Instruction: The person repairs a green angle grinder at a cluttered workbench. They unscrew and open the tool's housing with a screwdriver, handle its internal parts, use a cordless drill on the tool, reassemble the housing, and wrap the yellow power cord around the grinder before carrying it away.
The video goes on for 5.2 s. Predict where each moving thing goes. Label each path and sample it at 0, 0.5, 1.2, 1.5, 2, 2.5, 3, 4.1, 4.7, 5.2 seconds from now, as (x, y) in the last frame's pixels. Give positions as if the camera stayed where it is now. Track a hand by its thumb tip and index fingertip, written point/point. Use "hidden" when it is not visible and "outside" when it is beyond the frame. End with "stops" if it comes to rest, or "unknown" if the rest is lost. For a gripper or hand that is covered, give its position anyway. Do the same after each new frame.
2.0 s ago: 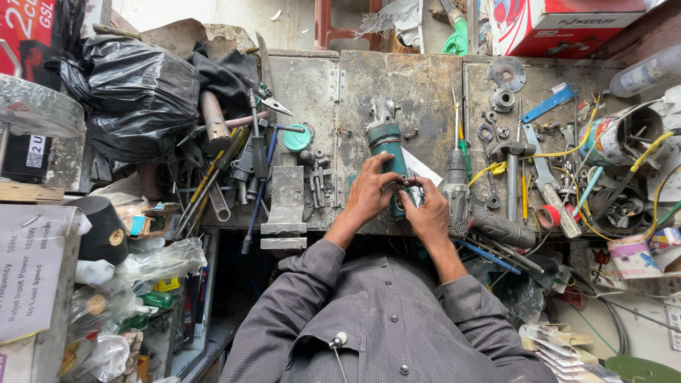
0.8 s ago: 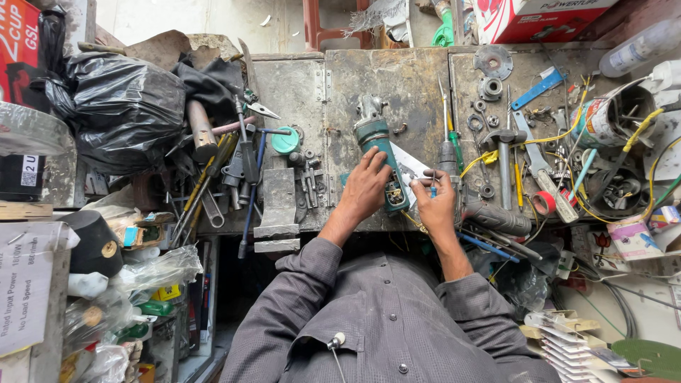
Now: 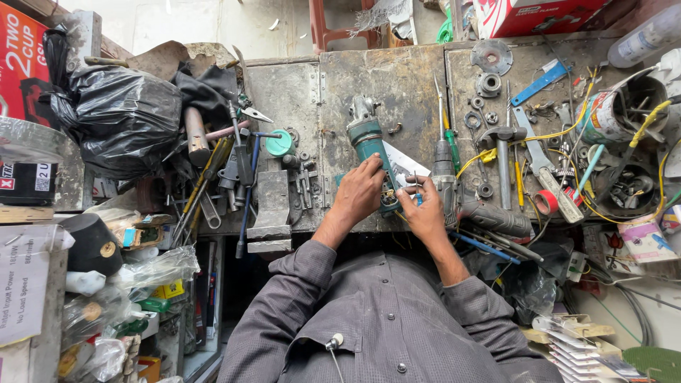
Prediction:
green angle grinder: (370, 150) (372, 147) (379, 143) (380, 142) (380, 143) (380, 139) (378, 132) (367, 113) (362, 112) (358, 139)
small blue screwdriver: (419, 197) hidden hidden hidden (414, 194) (414, 185) (411, 177) (399, 156) (392, 154) hidden
left hand: (376, 183)/(380, 175) (381, 181)/(381, 176) (388, 173)/(389, 166) (390, 172)/(390, 166) (388, 176)/(389, 168) (390, 169)/(378, 145) (387, 163)/(377, 138) (376, 139)/(364, 116) (370, 138)/(358, 115) (334, 174)/(327, 155)
right hand: (400, 193)/(408, 182) (407, 191)/(402, 183) (415, 186)/(408, 177) (416, 186)/(410, 176) (409, 190)/(407, 176) (406, 177)/(403, 173) (402, 167)/(401, 163) (386, 143)/(386, 139) (379, 142)/(381, 140) (433, 158)/(432, 147)

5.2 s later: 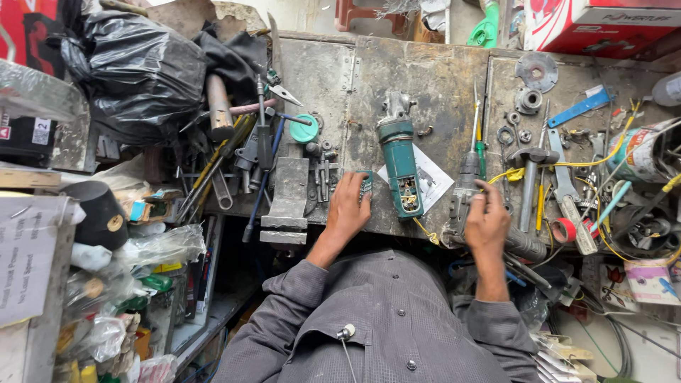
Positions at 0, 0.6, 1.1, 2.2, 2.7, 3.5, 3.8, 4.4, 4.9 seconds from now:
green angle grinder: (399, 152) (399, 152) (399, 152) (396, 163) (403, 163) (402, 167) (399, 166) (397, 166) (395, 163)
green vented housing cover: (365, 183) (362, 189) (360, 194) (393, 196) (409, 190) (410, 192) (405, 194) (401, 202) (404, 200)
left hand: (368, 195)/(365, 174) (363, 203)/(362, 173) (372, 215)/(369, 194) (397, 222)/(405, 200) (412, 213)/(418, 199) (417, 219)/(423, 206) (413, 213)/(416, 206) (404, 207)/(405, 199) (402, 198)/(400, 188)
right hand: (479, 196)/(478, 182) (492, 200)/(503, 191) (409, 225)/(410, 216) (408, 229)/(410, 220) (417, 227)/(422, 216) (419, 234)/(425, 224) (416, 234)/(421, 223) (420, 226)/(425, 215) (413, 202)/(416, 188)

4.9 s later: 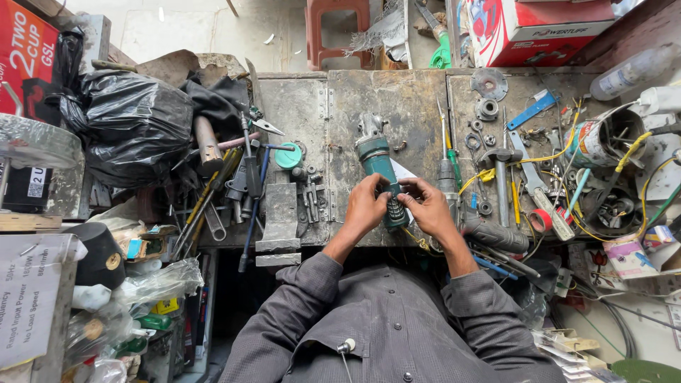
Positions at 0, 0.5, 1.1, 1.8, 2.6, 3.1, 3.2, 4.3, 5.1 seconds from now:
green vented housing cover: (394, 207) (396, 206) (398, 206) (399, 204) (394, 201) (391, 201) (392, 199) (394, 193) (388, 204)
left hand: (389, 192)/(386, 183) (390, 191)/(385, 184) (391, 194)/(386, 188) (389, 187)/(383, 184) (385, 182)/(379, 184) (385, 184)/(378, 185) (385, 183)/(378, 183) (385, 179)/(370, 157) (392, 205)/(383, 191)
right hand: (400, 197)/(401, 184) (402, 195)/(400, 182) (403, 197)/(402, 183) (397, 180)/(402, 170) (398, 194)/(398, 187) (394, 194)/(397, 186) (394, 194)/(396, 187) (392, 174)/(400, 163) (462, 233)/(461, 193)

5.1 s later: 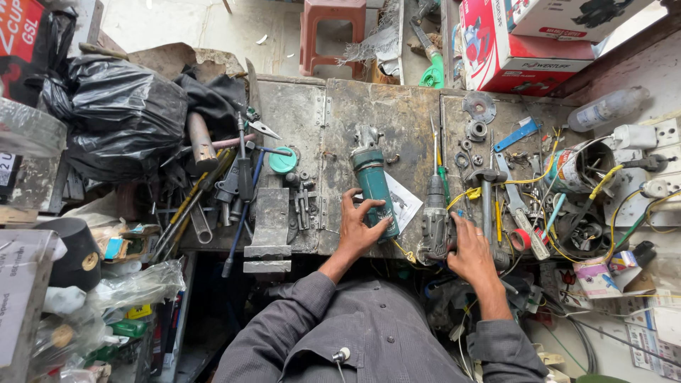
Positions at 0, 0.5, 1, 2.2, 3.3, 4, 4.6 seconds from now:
green angle grinder: (372, 179) (358, 182) (353, 175) (351, 167) (355, 163) (384, 173) (394, 170)
green vented housing cover: (385, 219) (371, 222) (367, 211) (362, 201) (368, 200) (397, 216) (402, 215)
grey cordless drill: (436, 228) (456, 236) (498, 263) (448, 212) (437, 214) (459, 227) (402, 175)
left hand: (389, 220)/(381, 206) (377, 219)/(367, 207) (373, 206)/(362, 198) (370, 204)/(360, 192) (376, 199)/(363, 186) (406, 192)/(370, 164) (410, 179)/(371, 149)
right hand: (453, 251)/(455, 212) (450, 275)/(455, 239) (474, 290)/(482, 262) (436, 233)/(431, 193) (441, 223)/(428, 174) (484, 258)/(498, 202) (443, 197)/(447, 163)

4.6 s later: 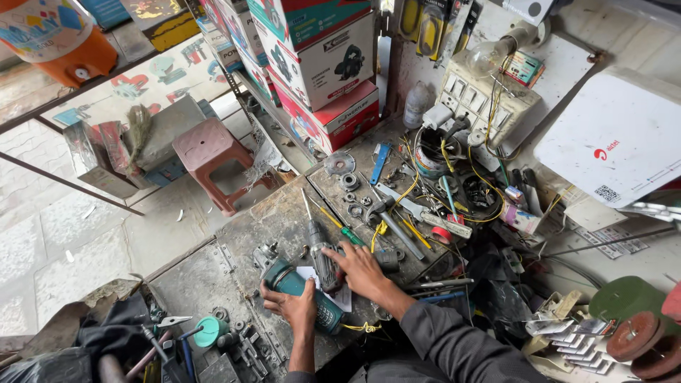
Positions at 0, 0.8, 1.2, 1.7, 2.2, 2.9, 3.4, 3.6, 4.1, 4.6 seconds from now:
green angle grinder: (292, 284) (300, 277) (298, 277) (297, 272) (288, 259) (284, 264) (288, 265) stops
green vented housing cover: (326, 315) (332, 306) (332, 306) (331, 301) (321, 286) (316, 292) (322, 293) (322, 290) stops
grey cordless drill: (326, 262) (331, 248) stops
yellow power cord: (401, 199) (401, 199) (401, 199) (401, 199) (401, 199) (401, 199) (401, 199) (401, 199) (406, 192) (405, 181)
white plug adapter: (437, 115) (437, 115) (437, 115) (441, 113) (432, 110) (419, 133) (432, 141) stops
left hand: (310, 280)/(261, 283) (316, 275)/(270, 276) (315, 274)/(269, 275) (310, 267)/(268, 268) (301, 256)/(262, 255) (297, 262)/(257, 259) (300, 263)/(261, 260) stops
right hand: (345, 272)/(323, 248) (377, 240)/(376, 224) (405, 213)/(405, 203) (404, 123)/(433, 113) (418, 101)/(423, 94) (397, 135)/(410, 121) (402, 153)/(422, 131) (383, 157)/(388, 147) (378, 151)/(388, 140) (391, 115)/(394, 119)

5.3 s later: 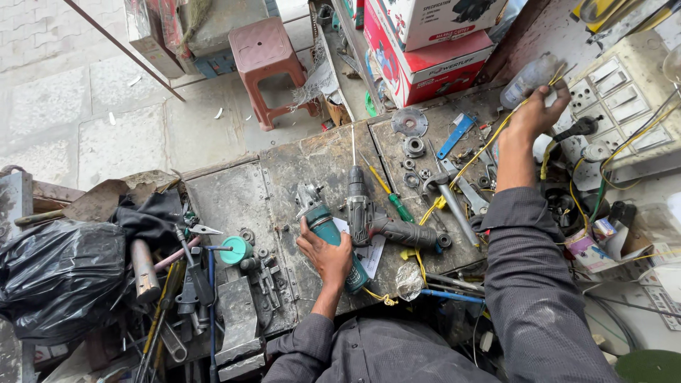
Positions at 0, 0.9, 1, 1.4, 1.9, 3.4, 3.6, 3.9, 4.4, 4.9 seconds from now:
yellow power cord: (473, 160) (476, 148) (475, 148) (479, 147) (481, 150) (459, 171) stops
right hand: (545, 84)/(558, 74) (552, 99)/(545, 98) (554, 101)/(546, 100) (558, 95)/(554, 94) (569, 95)/(566, 94) (368, 294)/(353, 277) (366, 292)/(353, 275) (365, 290)/(351, 271) (361, 294)/(347, 275) (367, 291)/(349, 274)

